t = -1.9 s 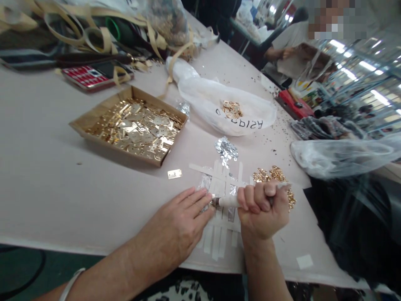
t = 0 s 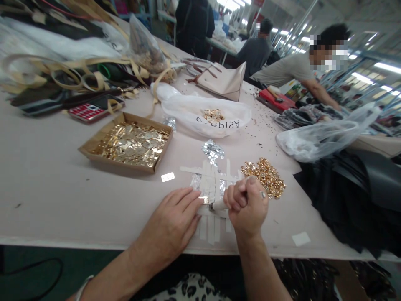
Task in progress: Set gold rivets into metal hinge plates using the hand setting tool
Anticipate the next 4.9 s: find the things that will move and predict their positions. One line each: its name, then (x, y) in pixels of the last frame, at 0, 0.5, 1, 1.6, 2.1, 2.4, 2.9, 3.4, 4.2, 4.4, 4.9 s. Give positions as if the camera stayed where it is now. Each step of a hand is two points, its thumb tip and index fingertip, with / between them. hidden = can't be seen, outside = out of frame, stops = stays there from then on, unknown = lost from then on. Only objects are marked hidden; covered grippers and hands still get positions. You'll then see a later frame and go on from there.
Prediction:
white tape-wrapped hand setting tool: (236, 201) (229, 190) (230, 199) (229, 201) (198, 204) (215, 201) (215, 207) (241, 123) (243, 204) stops
small gold hinge plate: (204, 200) (204, 202) (205, 207) (203, 207) (195, 210) (198, 205) (200, 203) hidden hidden hidden hidden
small gold rivet: hidden hidden hidden hidden hidden hidden hidden hidden (245, 166) (239, 165) (236, 167)
left hand: (198, 216)/(206, 207) (196, 220)/(205, 214) (195, 224)/(207, 216) (195, 222)/(208, 214) (193, 227)/(203, 217) (189, 218)/(192, 222) (183, 215)/(191, 215) (155, 186)/(171, 180) (156, 181)/(173, 174) (157, 183)/(172, 173) (169, 176)/(171, 171)
right hand: (251, 177)/(242, 193) (254, 168)/(246, 183) (255, 176)/(251, 187) (255, 177)/(249, 188) (194, 191)/(191, 210) (193, 188)/(201, 197) (204, 211)/(198, 201) (229, 131)/(229, 119) (244, 169)/(243, 166) (243, 166)/(241, 167) (237, 166)/(237, 169)

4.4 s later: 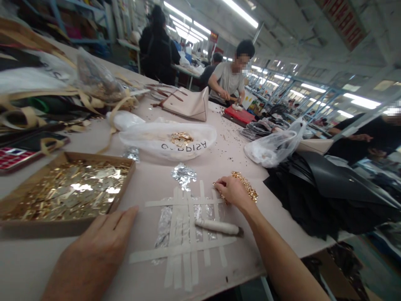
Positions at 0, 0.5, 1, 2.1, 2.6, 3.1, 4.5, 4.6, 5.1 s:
small gold hinge plate: (135, 221) (137, 222) (154, 233) (162, 234) (169, 232) (182, 233) (176, 239) stops
small gold rivet: (215, 185) (211, 187) (214, 185) (164, 234) (171, 231) hidden hidden hidden hidden
left hand: (118, 232)/(138, 213) (132, 222)/(135, 213) (159, 228)/(156, 225) (163, 232)/(163, 230) (169, 238)/(171, 236) (175, 238)/(185, 239) (169, 262)/(183, 244) (169, 261)/(184, 245) (173, 262)/(184, 245)
right hand: (218, 185)/(217, 186) (212, 187)/(213, 189) (214, 185)/(216, 189) (167, 239)/(162, 237) (171, 234)/(173, 234) (200, 197)/(197, 193) (186, 236)/(183, 241) stops

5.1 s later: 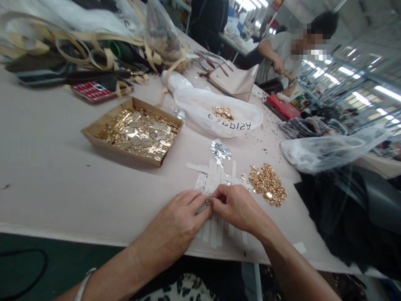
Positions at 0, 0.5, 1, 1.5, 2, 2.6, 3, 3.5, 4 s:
white tape-wrapped hand setting tool: hidden hidden (267, 200) (235, 194) (226, 182) (229, 190) (219, 177) (228, 192) (284, 235)
small gold hinge plate: (207, 202) (207, 202) (211, 203) (210, 202) (209, 203) (209, 203) (209, 200) (209, 202) (216, 212)
left hand: (202, 218)/(214, 209) (204, 217)/(213, 209) (205, 217)/(214, 208) (204, 216)/(213, 208) (203, 217)/(212, 211) (201, 217)/(212, 212) (206, 220)/(213, 210) (200, 216)/(209, 215) (215, 217)/(210, 216)
right hand: (215, 200)/(213, 205) (215, 199)/(214, 203) (263, 190)/(259, 186) (261, 170)/(257, 192) (254, 171)/(254, 193) (258, 175)/(256, 198) (225, 181)/(231, 205) (237, 179)/(242, 204) (275, 201)/(274, 227)

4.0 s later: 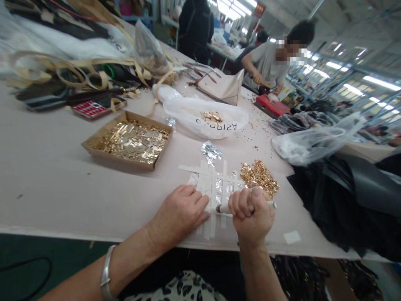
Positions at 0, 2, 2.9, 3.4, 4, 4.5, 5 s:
white tape-wrapped hand setting tool: (243, 208) (212, 193) (258, 131) (252, 204) stops
shallow cardboard tray: (130, 140) (130, 140) (130, 140) (130, 140) (130, 140) (131, 144) (124, 147)
small gold hinge plate: (207, 207) (198, 202) hidden hidden hidden hidden hidden
left hand: (207, 212)/(202, 211) (188, 214)/(190, 219) (180, 213)/(189, 216) (146, 155)/(149, 158) (147, 152)/(145, 149) (95, 143)/(99, 143) (91, 139)/(98, 139)
right hand: (252, 188)/(253, 212) (219, 174)/(229, 198) (239, 133)/(242, 120) (234, 196)/(237, 189) (240, 185)/(236, 182) (157, 144)/(161, 131) (142, 140)/(138, 123)

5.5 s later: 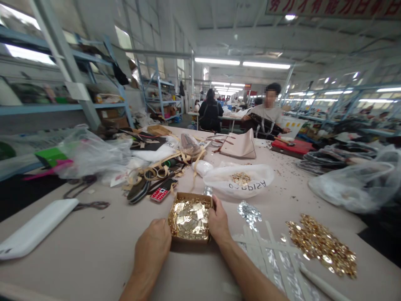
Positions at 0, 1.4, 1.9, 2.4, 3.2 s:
shallow cardboard tray: (190, 219) (192, 214) (192, 209) (189, 210) (180, 204)
left hand: (166, 223)/(170, 232) (182, 214)/(172, 210) (185, 203)/(168, 198) (179, 201)/(172, 202) (163, 184)/(163, 186)

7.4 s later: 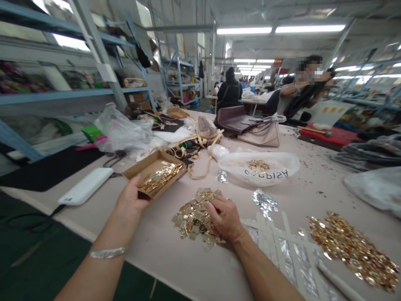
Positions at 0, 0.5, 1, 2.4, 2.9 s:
shallow cardboard tray: (155, 173) (138, 188) (144, 190) (144, 190) hidden
left hand: (147, 169)/(153, 171) (133, 185)/(134, 185) unknown
right hand: (208, 203)/(215, 217) (218, 193)/(221, 208) (224, 201)/(220, 202) (298, 227)/(294, 226) unknown

